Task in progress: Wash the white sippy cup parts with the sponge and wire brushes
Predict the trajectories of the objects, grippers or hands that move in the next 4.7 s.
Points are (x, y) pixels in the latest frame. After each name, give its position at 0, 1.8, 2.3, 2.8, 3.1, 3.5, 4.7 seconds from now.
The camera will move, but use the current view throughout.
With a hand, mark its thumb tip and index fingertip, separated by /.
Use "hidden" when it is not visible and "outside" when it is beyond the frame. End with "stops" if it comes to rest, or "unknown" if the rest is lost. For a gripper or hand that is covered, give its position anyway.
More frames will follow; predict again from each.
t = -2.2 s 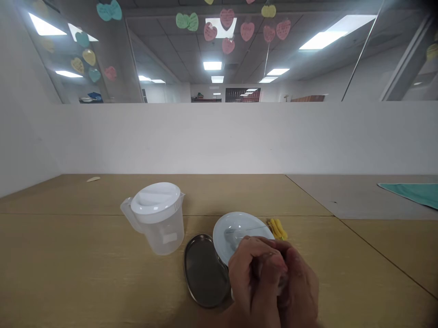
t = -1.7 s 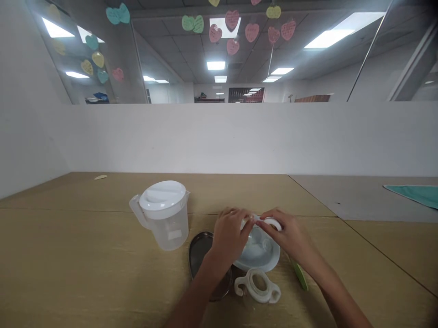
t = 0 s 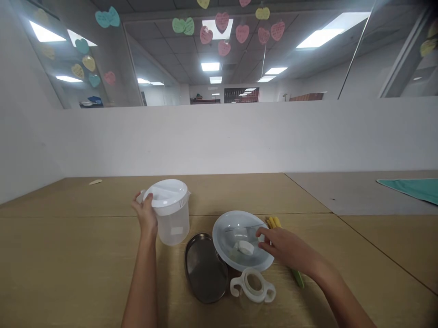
translucent pitcher with white lid: (169, 211) (201, 215) (201, 215) (174, 216) (165, 218) (166, 218) (168, 217)
left hand: (151, 194)/(143, 192) (247, 232)/(250, 208) (187, 197)/(186, 185) (150, 197)/(151, 191) (139, 201)/(140, 196) (143, 200)/(141, 196) (239, 239)/(242, 240)

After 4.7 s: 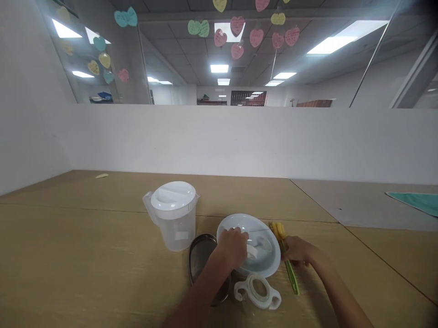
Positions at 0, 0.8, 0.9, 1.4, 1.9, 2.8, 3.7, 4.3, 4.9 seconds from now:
weighted straw with round top: hidden (265, 243) (265, 243) (265, 243) (265, 243) (265, 243) (265, 243) (261, 242) (257, 222)
left hand: (244, 242)/(246, 243) (245, 261)/(242, 258) (241, 260)/(242, 259) (240, 256)/(242, 256) (237, 255)/(242, 255) (244, 249)/(239, 243) (249, 258)/(243, 250) (265, 256)/(262, 252) (258, 234)/(262, 233)

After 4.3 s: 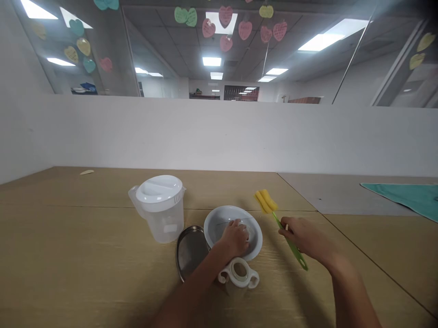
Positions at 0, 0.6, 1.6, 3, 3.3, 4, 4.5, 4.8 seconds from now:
yellow sponge brush with green handle: (279, 224) (276, 225) (238, 221) (261, 232) (252, 229) (248, 217) (251, 214) (254, 216)
weighted straw with round top: (245, 231) (240, 213) (205, 188) (195, 256) stops
clear plastic cap: hidden hidden (223, 228) (227, 226) (227, 221) (191, 229) (192, 237) (192, 242)
clear silicone nipple: hidden hidden (225, 247) (225, 247) (225, 247) (225, 247) (225, 247) (227, 237)
left hand: (249, 244)/(246, 241) (242, 225)/(246, 224) (214, 194)/(211, 186) (229, 233)/(230, 222) (228, 227)/(231, 214) (189, 225)/(197, 221) (212, 240)/(221, 218) (225, 233)/(234, 230)
right hand: (283, 229)/(286, 237) (277, 226)/(280, 236) (244, 229)/(242, 229) (265, 231)/(265, 238) (256, 228)/(254, 235) (253, 221)/(248, 222) (257, 218)/(252, 217) (260, 219)/(256, 220)

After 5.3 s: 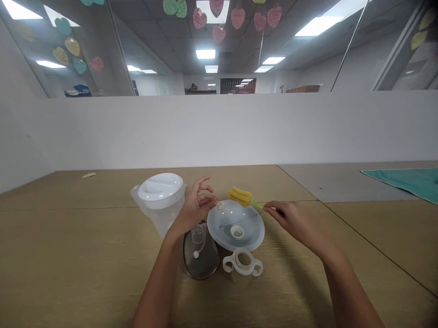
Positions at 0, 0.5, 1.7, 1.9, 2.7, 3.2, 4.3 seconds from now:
yellow sponge brush with green handle: (260, 206) (256, 218) (258, 230) (256, 231) (252, 214) (250, 221) (260, 211)
white screw collar ring: (237, 231) (237, 231) (229, 230) (225, 216) (220, 202) (213, 217) (208, 253)
clear silicone nipple: (221, 207) (200, 221) (208, 254) (208, 254) (208, 254) (208, 254) hidden
left hand: (218, 203)/(211, 179) (198, 229)/(203, 216) (227, 235)/(227, 233) (227, 221)/(228, 214) (224, 206)/(225, 196) (217, 221)/(216, 212) (221, 243)/(217, 232)
right hand: (265, 209)/(262, 217) (266, 219)/(265, 227) (265, 229)/(274, 242) (265, 228)/(271, 242) (262, 215)/(254, 216) (258, 221)/(252, 222) (270, 209)/(261, 210)

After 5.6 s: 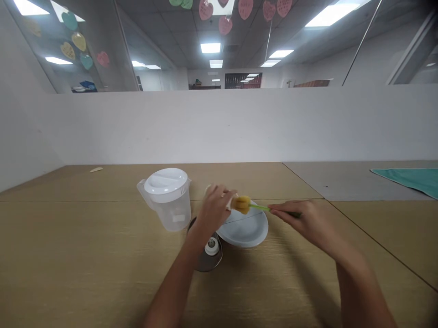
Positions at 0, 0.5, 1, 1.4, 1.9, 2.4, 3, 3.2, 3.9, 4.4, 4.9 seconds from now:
yellow sponge brush with green handle: (263, 208) (293, 197) (278, 223) (274, 234) stops
clear sippy cup with white handles: (220, 199) (214, 194) (245, 217) (262, 256) (255, 259) stops
weighted straw with round top: (202, 242) (202, 242) (202, 242) (202, 242) (202, 242) (202, 242) (206, 235) (206, 235) (212, 219) (226, 195) (232, 196)
thin wire straw brush: (241, 219) (241, 219) (241, 219) (241, 219) (241, 219) (241, 219) (240, 218) (239, 218) (241, 217) (288, 192) (288, 196)
left hand: (229, 208)/(240, 194) (219, 203)/(234, 195) (253, 221)/(238, 182) (267, 279)/(273, 246) (263, 276)/(264, 251) (210, 228)/(211, 215) (209, 218)/(212, 217) (209, 217)/(211, 218) (213, 213)/(209, 212) (228, 198)/(224, 178) (236, 200)/(233, 183)
right hand: (269, 212)/(263, 213) (303, 200)/(300, 201) (278, 225)/(279, 228) (270, 221)/(274, 227) (259, 210)/(268, 217) (252, 217)/(252, 215) (243, 221)/(242, 221) (243, 221)/(242, 221) (237, 219)/(235, 220) (318, 189)/(295, 197) (311, 191)/(292, 201)

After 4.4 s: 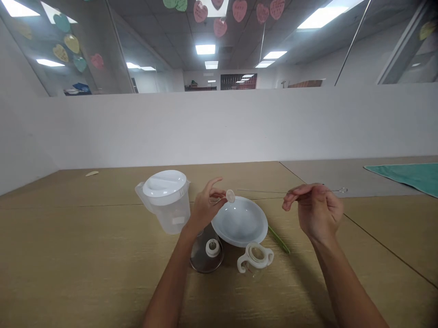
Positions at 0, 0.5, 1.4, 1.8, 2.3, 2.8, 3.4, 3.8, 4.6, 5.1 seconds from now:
weighted straw with round top: (227, 197) (233, 197) (240, 201) (239, 203) (240, 202) (233, 197) (236, 220) (237, 214) (258, 222) (265, 235)
thin wire straw brush: (287, 192) (287, 196) (263, 201) (252, 204) (250, 205) (360, 187) (277, 191) (258, 199) (249, 212) (241, 223)
left hand: (228, 199)/(223, 180) (236, 201)/(232, 183) (243, 206)/(243, 192) (242, 206)/(243, 192) (242, 206)/(243, 194) (231, 199)/(226, 196) (232, 219)/(239, 218) (239, 216)/(239, 215) (255, 228)/(253, 222) (215, 243)/(214, 231)
right hand: (316, 188)/(293, 196) (309, 190)/(290, 200) (272, 197)/(262, 208) (256, 201)/(249, 210) (256, 199)/(251, 210) (436, 169)/(398, 195) (287, 177)/(281, 189) (262, 193)/(260, 203) (253, 225)/(251, 220) (256, 234)/(256, 227)

